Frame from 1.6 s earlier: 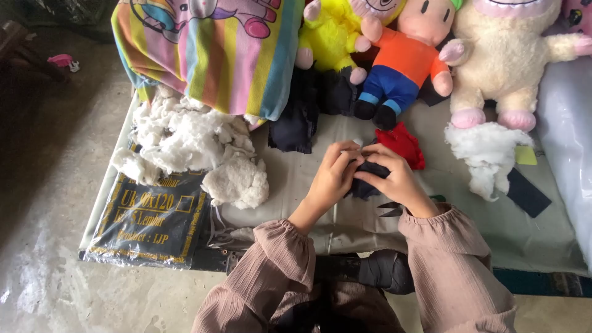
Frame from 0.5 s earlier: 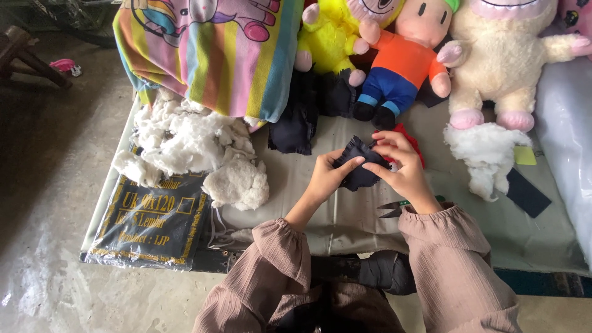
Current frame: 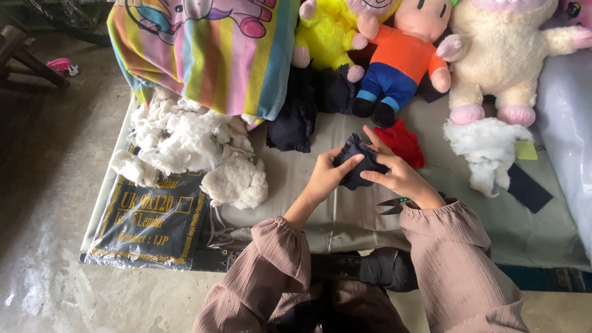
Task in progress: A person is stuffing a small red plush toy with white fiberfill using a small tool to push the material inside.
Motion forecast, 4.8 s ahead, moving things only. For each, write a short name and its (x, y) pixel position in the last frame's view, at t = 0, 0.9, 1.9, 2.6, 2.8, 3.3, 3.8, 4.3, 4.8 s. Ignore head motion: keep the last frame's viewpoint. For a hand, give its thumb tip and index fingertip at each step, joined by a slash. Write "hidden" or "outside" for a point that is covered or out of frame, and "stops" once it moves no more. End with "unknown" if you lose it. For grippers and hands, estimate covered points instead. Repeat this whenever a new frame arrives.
left hand: (368, 154)/(362, 163) (369, 159)/(362, 163) (366, 156)/(356, 169) (364, 157)/(354, 169) (367, 158)/(358, 166) (366, 155)/(358, 161) (373, 169)/(367, 157) (362, 157)/(354, 151) (365, 160)/(357, 165)
right hand: (362, 174)/(358, 163) (362, 168)/(361, 156) (377, 152)/(371, 161) (382, 153)/(377, 180) (371, 163)/(372, 178) (368, 186)/(367, 182) (381, 157)/(358, 164) (389, 152)/(368, 126) (382, 145)/(355, 138)

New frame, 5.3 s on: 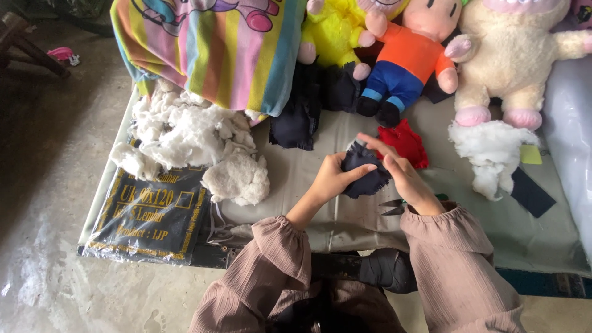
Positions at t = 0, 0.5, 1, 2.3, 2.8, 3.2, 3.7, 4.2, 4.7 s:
dark navy stuffed fabric piece: (364, 169) (360, 167) (362, 166) (359, 160) (357, 160) (355, 159) (354, 157) (359, 155) (361, 169)
left hand: (377, 169)/(363, 173) (370, 159)/(356, 168) (371, 160)/(358, 167) (370, 156)/(360, 162) (360, 147)/(356, 157) (356, 143)/(354, 148) (347, 139)/(346, 142) (372, 155)/(361, 147) (377, 172)/(366, 164)
right hand: (383, 155)/(356, 149) (390, 147)/(367, 150) (400, 143)/(371, 137) (370, 155)/(370, 155) (365, 160)/(367, 154) (374, 154)/(377, 150) (379, 152)/(380, 142) (382, 148)/(383, 138) (386, 148)/(369, 171)

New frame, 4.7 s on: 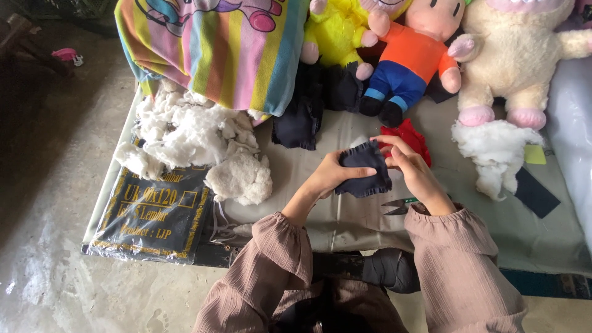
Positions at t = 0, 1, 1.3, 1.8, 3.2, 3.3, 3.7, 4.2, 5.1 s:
dark navy stuffed fabric piece: (364, 168) (363, 164) (360, 162) (361, 160) (362, 162) (357, 156) (361, 166) (356, 169) (352, 177)
small white fiberfill tuft: (395, 173) hidden hidden hidden hidden hidden hidden (394, 173) (389, 151)
left hand: (380, 171)/(369, 164) (376, 162)/(366, 155) (374, 162)/(363, 155) (375, 161)/(363, 152) (379, 163)/(367, 155) (371, 155)/(360, 149) (373, 153)/(365, 150) (359, 158)/(352, 157) (360, 155)/(358, 144)
right hand: (390, 147)/(372, 171) (396, 142)/(372, 172) (402, 140)/(373, 168) (407, 136)/(376, 153) (380, 149)/(366, 149) (376, 151)/(370, 149) (378, 154)/(379, 152) (400, 169)/(399, 166) (389, 157)/(390, 142)

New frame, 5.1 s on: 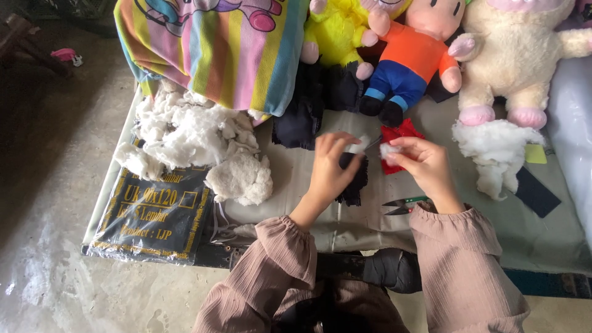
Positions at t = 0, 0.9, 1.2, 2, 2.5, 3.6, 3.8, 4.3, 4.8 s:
dark navy stuffed fabric piece: (352, 178) (345, 176) (345, 176) (351, 178) (367, 170) (367, 172) (368, 173) (371, 173) (374, 174)
small white fiberfill tuft: (388, 151) (376, 163) (369, 160) (383, 145) (409, 143) (377, 159) (377, 155) (376, 164) (374, 172)
left hand: (360, 155)/(358, 144) (377, 172)/(372, 170) (371, 166)/(372, 160) (349, 157)/(344, 156) (370, 160)/(370, 157) (367, 164)/(373, 160) stops
right hand: (389, 157)/(390, 142) (387, 148)/(382, 145) (404, 149)/(390, 146) (398, 144)/(384, 136) (412, 144)/(397, 126) (380, 157)/(375, 155) (378, 157)/(381, 149) (392, 153)/(374, 162) (389, 148)/(371, 138)

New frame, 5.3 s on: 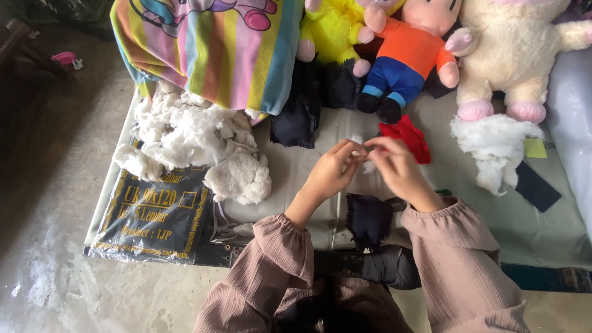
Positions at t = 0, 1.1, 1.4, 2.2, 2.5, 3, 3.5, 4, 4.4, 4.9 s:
dark navy stuffed fabric piece: (368, 220) (374, 166) (370, 157) (362, 161) stops
left hand: (361, 160)/(363, 155) (367, 160)/(368, 158) (377, 171)/(350, 121) (379, 165)/(377, 144) (378, 168)/(373, 138) (372, 159)/(366, 161) (365, 152)/(361, 157) (365, 154)/(363, 151) (366, 156)/(364, 155) (364, 151)/(364, 151)
right hand: (371, 152)/(365, 158) (370, 158)/(369, 143) (368, 162)/(386, 139) (367, 160)/(366, 159) (370, 164)/(371, 161) (370, 162)/(370, 157) (372, 157)/(372, 155) (368, 164)/(368, 157) (366, 165)/(366, 160) (368, 160)/(370, 144)

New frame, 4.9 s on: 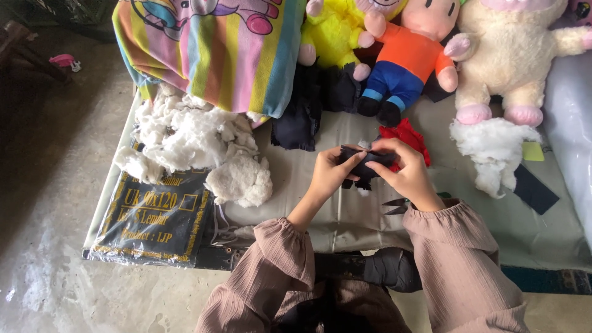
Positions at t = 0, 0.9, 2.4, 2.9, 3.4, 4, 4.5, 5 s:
dark navy stuffed fabric piece: (364, 166) (372, 140) (376, 152) (380, 155) (372, 148) (369, 158) stops
left hand: (366, 154)/(365, 153) (354, 145)/(350, 131) (369, 170)/(363, 159) (371, 170)/(365, 160) (365, 164)/(357, 170) (360, 157)/(358, 162) stops
right hand: (369, 163)/(371, 147) (383, 152)/(383, 150) (386, 148)/(387, 148) (400, 139)/(400, 156) (372, 154)/(374, 145) (368, 160)/(366, 158) (367, 163)/(366, 159) (368, 153)/(382, 174)

